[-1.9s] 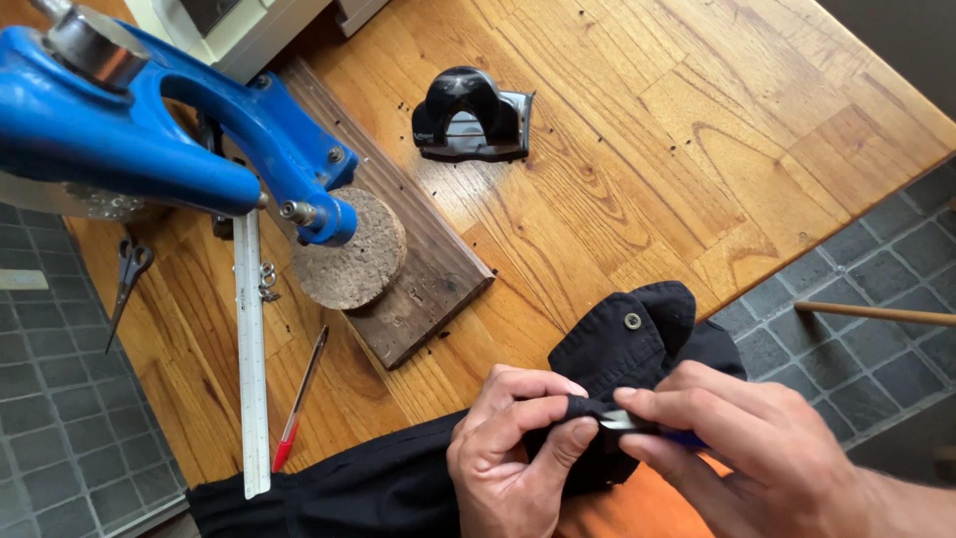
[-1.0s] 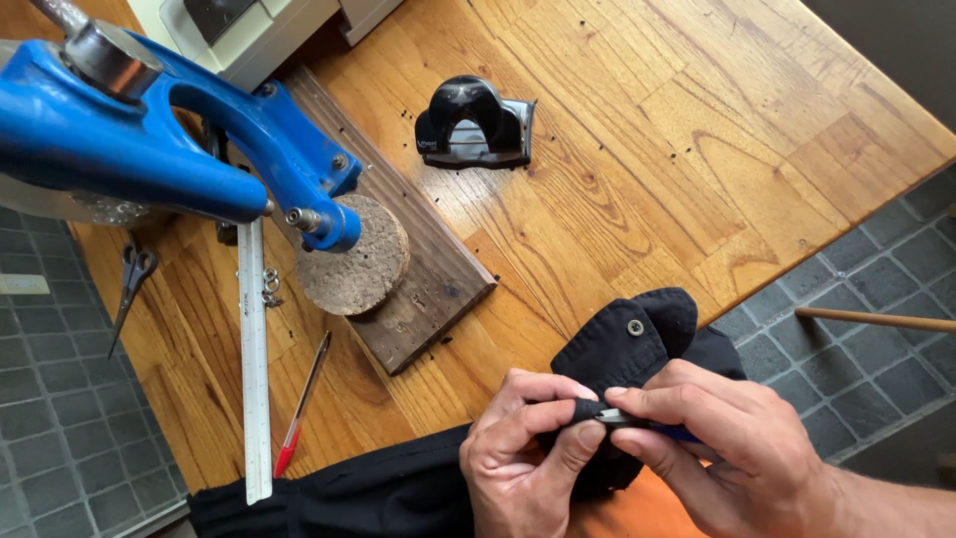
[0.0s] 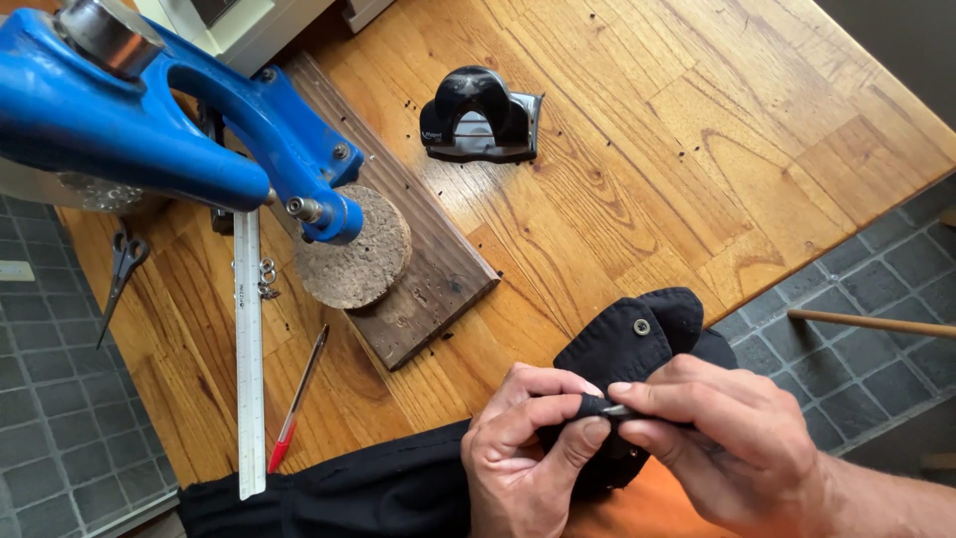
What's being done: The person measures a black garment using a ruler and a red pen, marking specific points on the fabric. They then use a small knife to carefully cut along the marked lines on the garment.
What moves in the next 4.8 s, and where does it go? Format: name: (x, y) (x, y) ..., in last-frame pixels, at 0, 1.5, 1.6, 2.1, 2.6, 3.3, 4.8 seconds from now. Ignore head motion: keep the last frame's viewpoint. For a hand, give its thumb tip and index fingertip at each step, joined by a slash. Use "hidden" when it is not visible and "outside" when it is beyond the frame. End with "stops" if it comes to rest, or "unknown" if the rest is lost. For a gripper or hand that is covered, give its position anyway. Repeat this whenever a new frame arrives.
black shirt: (586, 409) (574, 457) (570, 461) (549, 470) (529, 454) (517, 424) (558, 459)
blue thread snips: (645, 417) (745, 323) (758, 331) (708, 321) (674, 314) (686, 340) (677, 392)
left hand: (602, 420)/(598, 411) (524, 443)/(533, 464) (524, 448)/(535, 467) (507, 467)/(536, 456) (477, 434)/(505, 439) (498, 423)/(504, 409) (529, 456)/(551, 452)
right hand: (634, 428)/(627, 385) (708, 330)/(720, 299) (720, 332)/(733, 305) (675, 312)/(706, 281) (640, 319)/(660, 283) (649, 351)/(645, 295) (634, 406)/(613, 375)

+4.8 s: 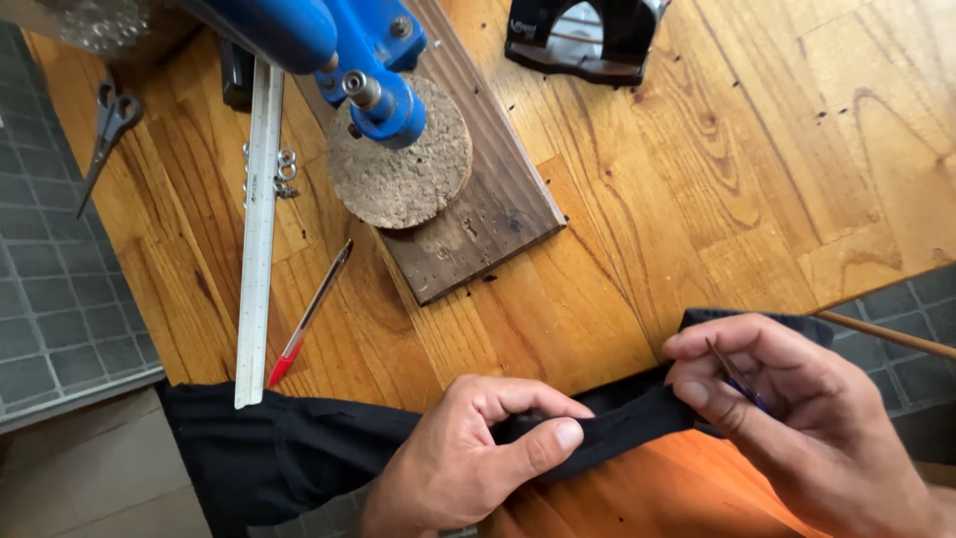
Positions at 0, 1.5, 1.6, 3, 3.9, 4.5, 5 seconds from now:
black shirt: (597, 433) (586, 398) (587, 398) (597, 394) (589, 385) (591, 388) (592, 396)
blue thread snips: (744, 386) (656, 426) (657, 426) (664, 428) (654, 411) (655, 409) (663, 416)
left hand: (578, 430)/(593, 425) (585, 410)/(584, 399) (588, 411)/(585, 399) (594, 403)/(593, 393) (592, 397)/(591, 391) (594, 399)/(596, 390) (584, 401)/(591, 394)
right hand: (688, 391)/(670, 353) (631, 429)/(634, 386) (632, 430)/(634, 390) (636, 433)/(638, 394) (625, 422)/(642, 392) (625, 420)/(634, 405) (630, 427)/(644, 393)

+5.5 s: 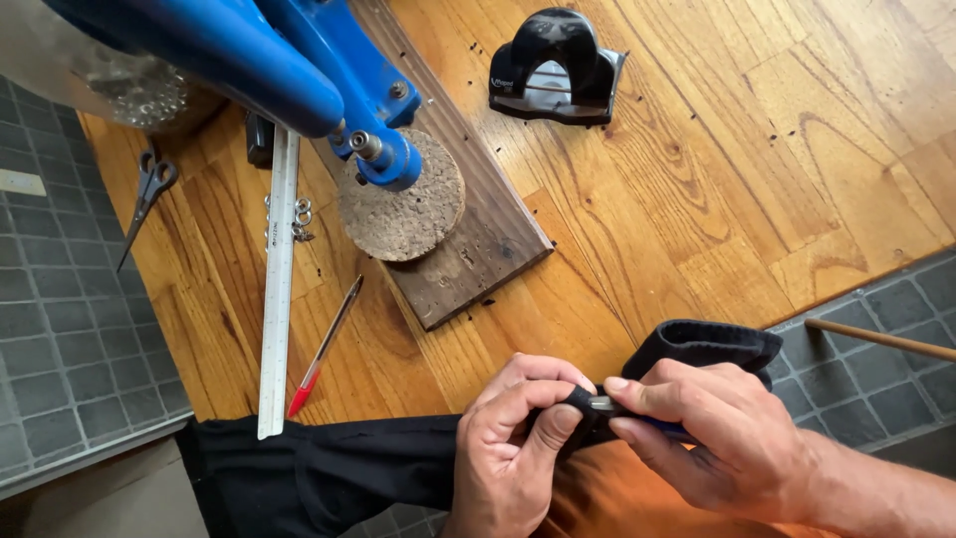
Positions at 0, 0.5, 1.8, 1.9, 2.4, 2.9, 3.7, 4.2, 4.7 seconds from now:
black shirt: (583, 407) (585, 406) (555, 437) (559, 435) (585, 423) (555, 413) (548, 424) (542, 429) (641, 399)
blue thread snips: (645, 417) (648, 420) (654, 336) (664, 327) (711, 310) (728, 299) (740, 301) (748, 293) hidden
long white ruler: (278, 278) (278, 278) (278, 278) (278, 278) (278, 278) (297, 273) (243, 265) stops
left hand: (573, 406)/(586, 404) (574, 405)/(588, 404) (528, 419)/(539, 377) (524, 418)/(523, 406) (550, 400)/(551, 431) (361, 361)/(326, 347) (381, 383)/(394, 378) (331, 527)/(338, 516) (408, 490)/(452, 495)
right hand: (619, 426)/(616, 387) (627, 433)/(623, 391) (634, 348)/(624, 320) (643, 340)/(636, 312) (687, 316)/(685, 276) (706, 311)/(706, 271) (729, 323)/(733, 280) (721, 300)/(735, 259) (802, 221)/(786, 199)

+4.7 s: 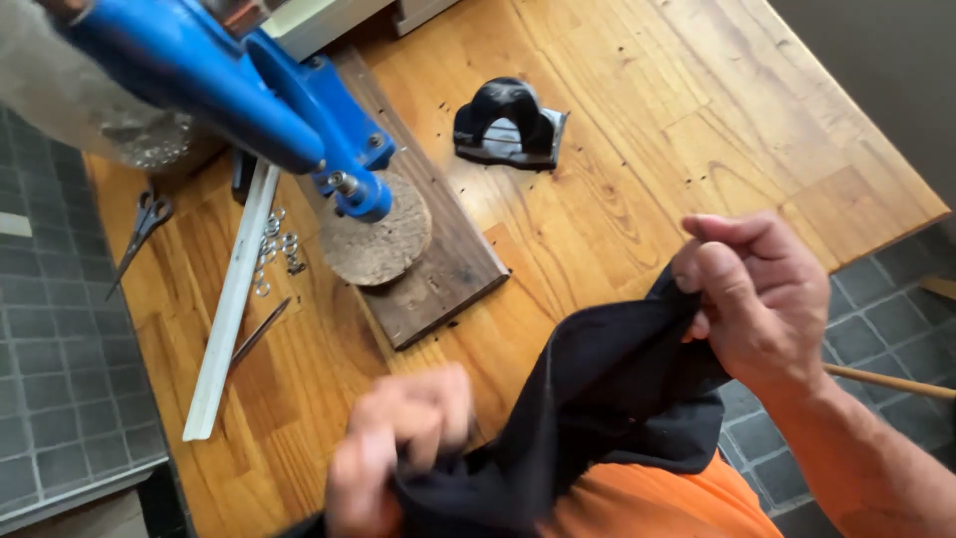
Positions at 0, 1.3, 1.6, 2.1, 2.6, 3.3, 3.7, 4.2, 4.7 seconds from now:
black shirt: (575, 396) (559, 366) (561, 370) (557, 359) (549, 361) (571, 341) (583, 345) (581, 352) (584, 353)
blue thread snips: hidden (631, 330) (615, 324) (599, 307) (597, 308) (633, 413) (573, 410) (565, 419) (566, 415)
left hand: (368, 462)/(411, 483) (510, 368)/(539, 357) (504, 368)/(536, 357) (490, 361)/(513, 365) (477, 365)/(492, 370) (499, 367)/(508, 373) (495, 373)/(504, 387) (491, 384)/(501, 387) (495, 385)/(506, 386)
right hand: (707, 249)/(697, 232) (613, 347)/(609, 285) (588, 335)/(584, 284) (574, 315)/(577, 277) (575, 315)/(585, 287) (614, 427)/(611, 366) (551, 416)/(566, 372) (545, 428)/(558, 389) (545, 425)/(562, 391)

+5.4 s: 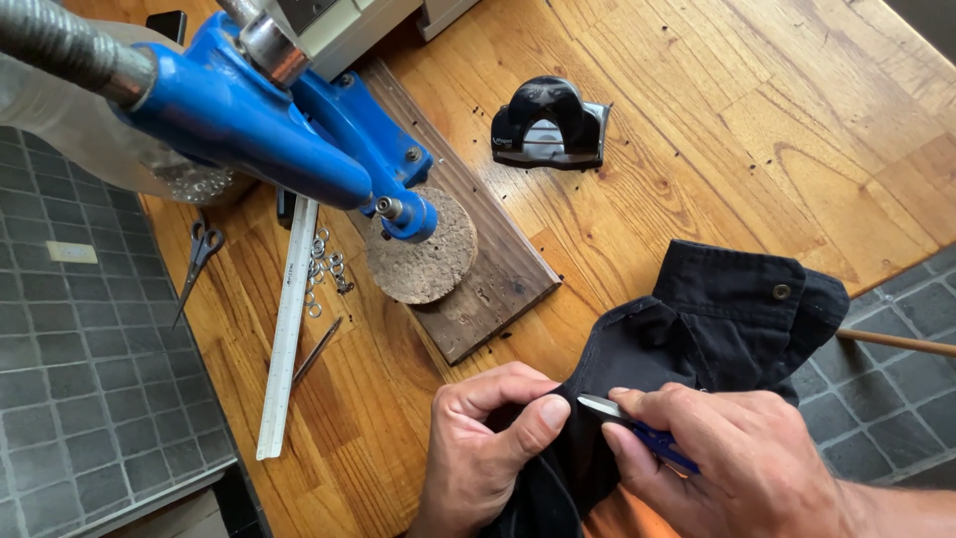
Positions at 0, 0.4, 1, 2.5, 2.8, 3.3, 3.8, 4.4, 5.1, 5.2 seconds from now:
black shirt: (654, 366) (652, 365) (651, 363) (649, 359) (651, 360) (647, 361) (648, 355) (647, 356) (614, 395) (610, 402)
blue thread snips: (636, 427) (648, 432) (637, 424) (637, 418) (639, 418) (640, 419) (642, 415) (637, 412) (674, 358) (654, 346)
left hand: (563, 405)/(567, 407) (556, 391)/(565, 410) (557, 389)/(571, 410) (563, 391)/(577, 392) (566, 390)/(578, 392) (568, 391)/(579, 386) (570, 390)/(582, 384) (570, 391)/(580, 387) (569, 396)/(583, 397) (564, 404)/(584, 401)
right hand: (614, 437)/(631, 409) (624, 436)/(630, 391) (615, 429)/(631, 383) (613, 433)/(625, 378) (616, 428)/(630, 380) (617, 430)/(625, 385) (614, 432)/(629, 372) (614, 420)/(622, 379) (650, 374)/(649, 323) (633, 356)/(622, 312)

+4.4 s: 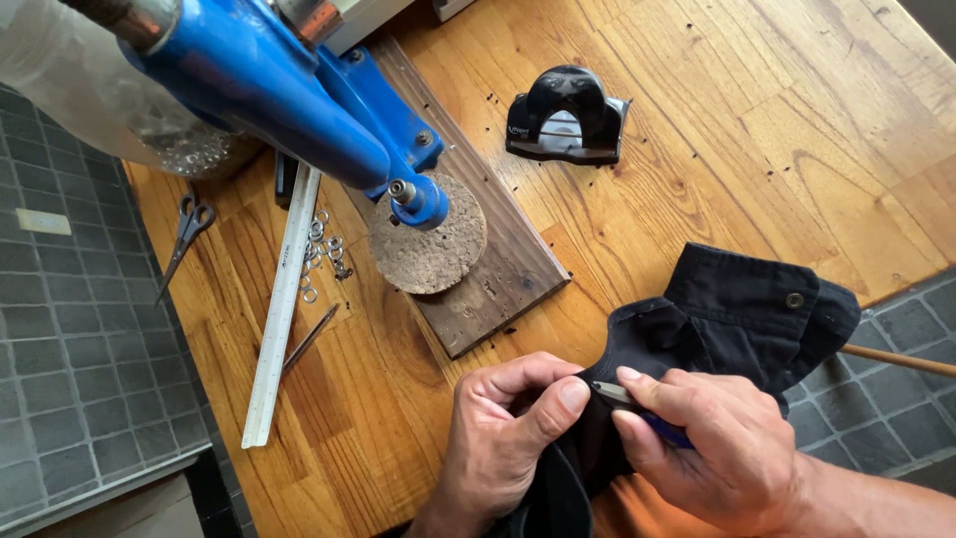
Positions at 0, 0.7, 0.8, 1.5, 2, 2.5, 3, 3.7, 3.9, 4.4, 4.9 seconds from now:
black shirt: (660, 356) (626, 394) (625, 402) (643, 419) (652, 416) (651, 416) (674, 393) stops
blue thread snips: (645, 412) (685, 359) (668, 346) (692, 283) (705, 283) (702, 283) (660, 487) (654, 471) stops
left hand: (580, 388)/(589, 385) (581, 393)/(592, 395) (579, 401)/(596, 399) (515, 503)/(480, 507) (571, 428)/(576, 383) (567, 421)/(574, 417) (572, 440)/(589, 440) (578, 449)/(588, 442) (583, 448)/(591, 441) (577, 445)/(590, 443) (572, 431)/(581, 460)
right hand: (621, 420)/(632, 378) (660, 375)/(660, 322) (647, 355)/(636, 310) (660, 288)/(676, 252) (676, 288)/(691, 252) (676, 292)/(688, 252) (632, 479)/(651, 429) (636, 468)/(643, 429) (633, 466)/(643, 429) (631, 459)/(639, 431) (631, 456)/(648, 419)

